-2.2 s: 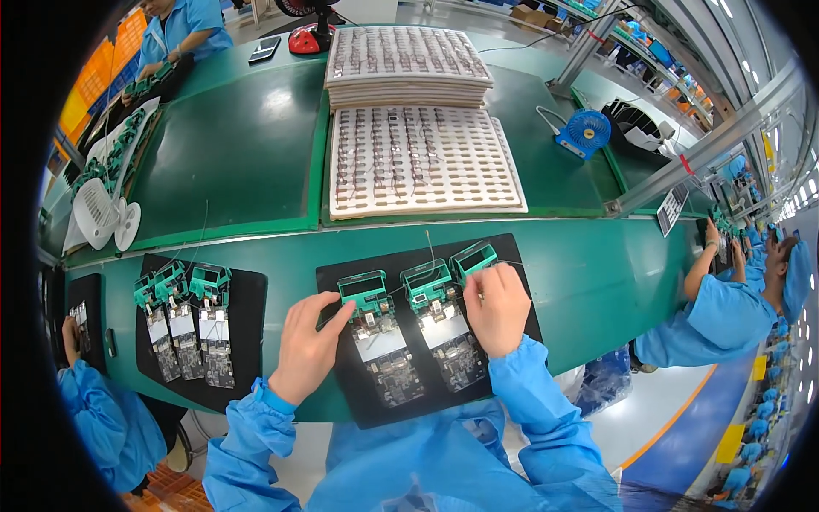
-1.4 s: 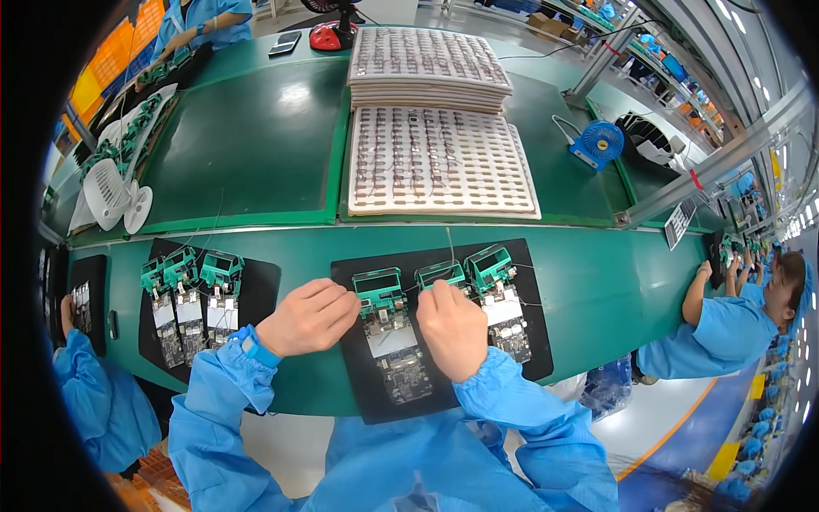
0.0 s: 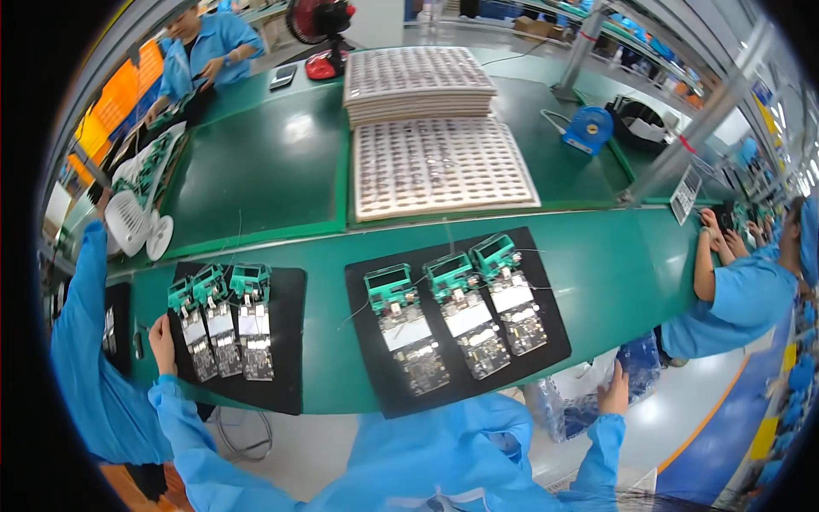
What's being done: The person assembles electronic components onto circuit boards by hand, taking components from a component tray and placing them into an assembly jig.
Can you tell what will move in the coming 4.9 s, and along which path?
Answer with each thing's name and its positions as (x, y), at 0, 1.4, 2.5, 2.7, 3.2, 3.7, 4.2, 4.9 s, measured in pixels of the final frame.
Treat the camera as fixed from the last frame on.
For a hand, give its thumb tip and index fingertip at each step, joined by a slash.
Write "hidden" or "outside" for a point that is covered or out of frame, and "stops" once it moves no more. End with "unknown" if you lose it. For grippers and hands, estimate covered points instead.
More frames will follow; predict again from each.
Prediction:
black mat with three circuit boards: (237, 335) (477, 312) stops
small wired components: hidden (455, 166) (469, 157) (470, 176) (512, 295) (520, 265) (521, 265) (528, 283)
left hand: (169, 314)/(169, 310) (396, 355)/(383, 322) (381, 330)/(389, 323) (382, 305)/(384, 294) (496, 293)/(501, 284) (517, 258)/(519, 253) (513, 262)/(517, 254) (503, 285)/(518, 263)
right hand: (611, 379)/(623, 361) (446, 173)/(462, 174) (471, 162)/(471, 167) (474, 180)/(469, 193) (519, 302)/(509, 299) (528, 282)/(527, 274) (529, 279)/(528, 269) (534, 292)/(533, 279)

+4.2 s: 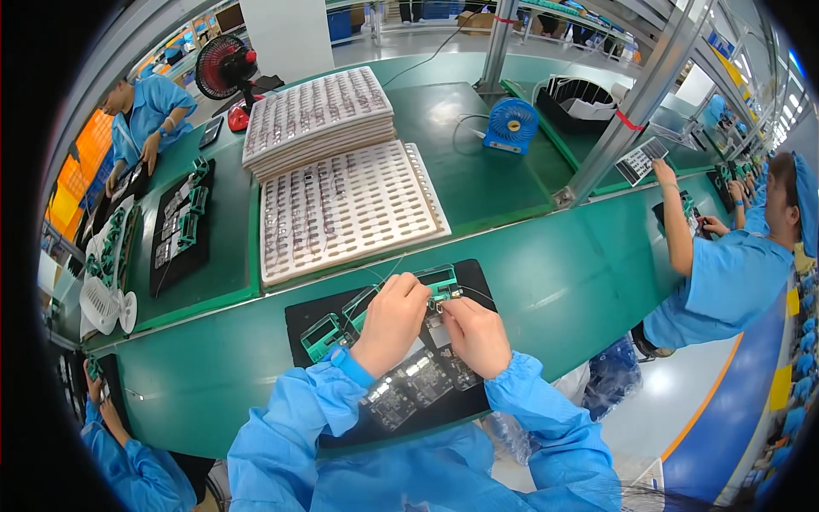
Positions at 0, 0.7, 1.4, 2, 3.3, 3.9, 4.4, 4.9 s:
small wired components: (434, 303) (436, 326) (372, 327) hidden hidden hidden hidden hidden
left hand: (423, 302)/(426, 293) (410, 331)/(422, 306) (364, 331)/(361, 326) (362, 351)/(366, 323) (318, 365)/(315, 355) (330, 364)/(327, 350) (321, 373)/(327, 350) (309, 375)/(319, 354)
right hand: (446, 316)/(443, 305) (445, 334)/(440, 322) (383, 336)/(380, 328) (444, 306)/(442, 292) (349, 373)/(340, 365) (354, 368)/(346, 360) (430, 298)/(437, 302) (464, 277)/(469, 282)

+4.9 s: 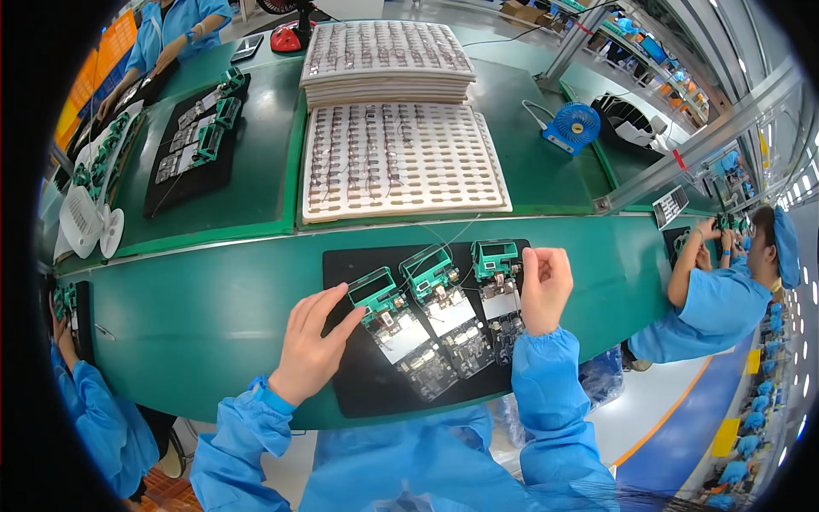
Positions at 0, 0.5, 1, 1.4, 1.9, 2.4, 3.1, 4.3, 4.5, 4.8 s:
black mat with three circuit boards: (433, 326) (433, 326) (433, 326) (433, 326) (433, 326) (433, 326) (435, 320) (599, 288) stops
left hand: (335, 332)/(356, 310) (347, 324)/(356, 316) (352, 316)/(358, 310) (395, 298)/(397, 290) (407, 301)/(414, 290) (418, 293)/(423, 287) (317, 348)/(319, 326) (167, 205)/(165, 191) (149, 210)/(142, 216) (157, 204)/(159, 215)
right hand: (517, 255)/(521, 261) (490, 265)/(496, 264) (487, 266)/(495, 268) (509, 256)/(514, 258) (498, 284)/(508, 285) (460, 314)/(467, 312) (563, 383)/(571, 373) (488, 353)/(488, 350) (483, 355)/(485, 355) (470, 262)/(476, 256)

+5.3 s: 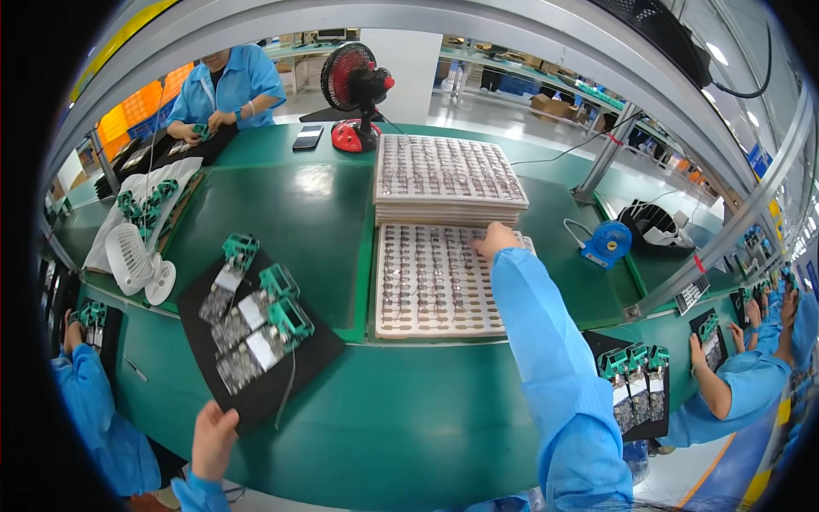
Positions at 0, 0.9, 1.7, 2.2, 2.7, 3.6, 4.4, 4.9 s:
black mat with three circuit boards: (256, 335) (383, 429) (465, 430) stops
small wired components: (476, 246) (512, 271) (514, 442) (515, 400) (510, 406) (499, 424) (472, 387) (475, 414)
left hand: (235, 416)/(232, 411) (467, 500)/(476, 500) (503, 442)/(508, 425) (511, 394)/(510, 388) (501, 401)/(506, 394) (479, 430)/(493, 419) (465, 380)/(466, 377) (449, 396)/(469, 378)
right hand: (469, 243)/(488, 239) (521, 280)/(516, 281) (523, 466)/(522, 462) (517, 418)/(515, 420) (515, 417)/(512, 420) (512, 428)/(504, 430) (481, 403)/(488, 404) (498, 423)/(497, 416)

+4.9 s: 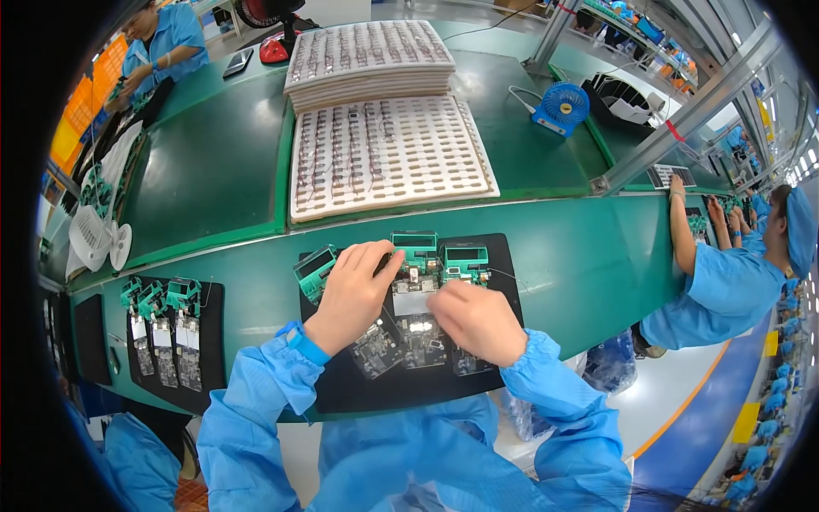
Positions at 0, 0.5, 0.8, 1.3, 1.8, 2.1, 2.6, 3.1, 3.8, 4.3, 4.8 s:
small wired components: (409, 296) (413, 330) (416, 350) (330, 321) (323, 289) (325, 289) hidden hidden hidden hidden hidden
left hand: (382, 278)/(399, 254) (382, 306)/(396, 277) (406, 362)/(415, 331) (321, 320)/(329, 307) (315, 290)/(315, 281) (316, 291)/(316, 280) (309, 305)/(319, 283) (324, 291)/(323, 279) (329, 287)/(331, 275) (311, 297)/(310, 290) (334, 276)/(325, 276)
right hand: (440, 308)/(437, 299) (451, 322)/(445, 314) (451, 337)/(442, 332) (385, 328)/(369, 314) (356, 307)/(349, 301) (358, 307)/(353, 304) (464, 267)/(461, 262) (461, 272)/(462, 272) (497, 226)/(506, 236) (401, 245)/(412, 248) (434, 212)/(438, 216)

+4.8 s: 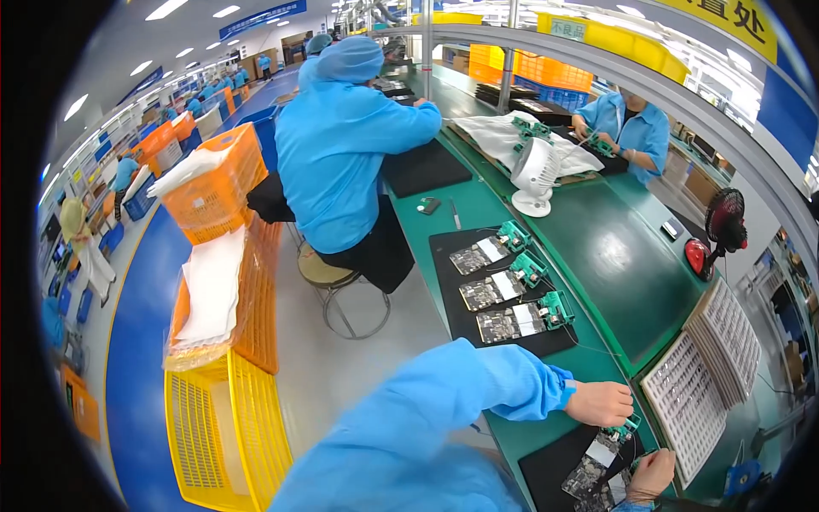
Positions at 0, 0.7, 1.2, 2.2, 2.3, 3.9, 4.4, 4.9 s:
black mat with three circuit boards: (502, 292) (502, 292) (502, 292) (502, 292) (502, 292) (551, 399) outside (606, 501)
left hand: (609, 423)/(609, 417) (564, 499)/(573, 497) (548, 424)/(554, 421) (614, 447)/(637, 455) (614, 447)/(637, 455) (516, 324)/(519, 319) (590, 489)/(602, 472) (569, 464)/(589, 438)
right hand: (654, 457)/(655, 461) (568, 505)/(575, 505) outside outside outside outside outside (687, 456)/(690, 453)

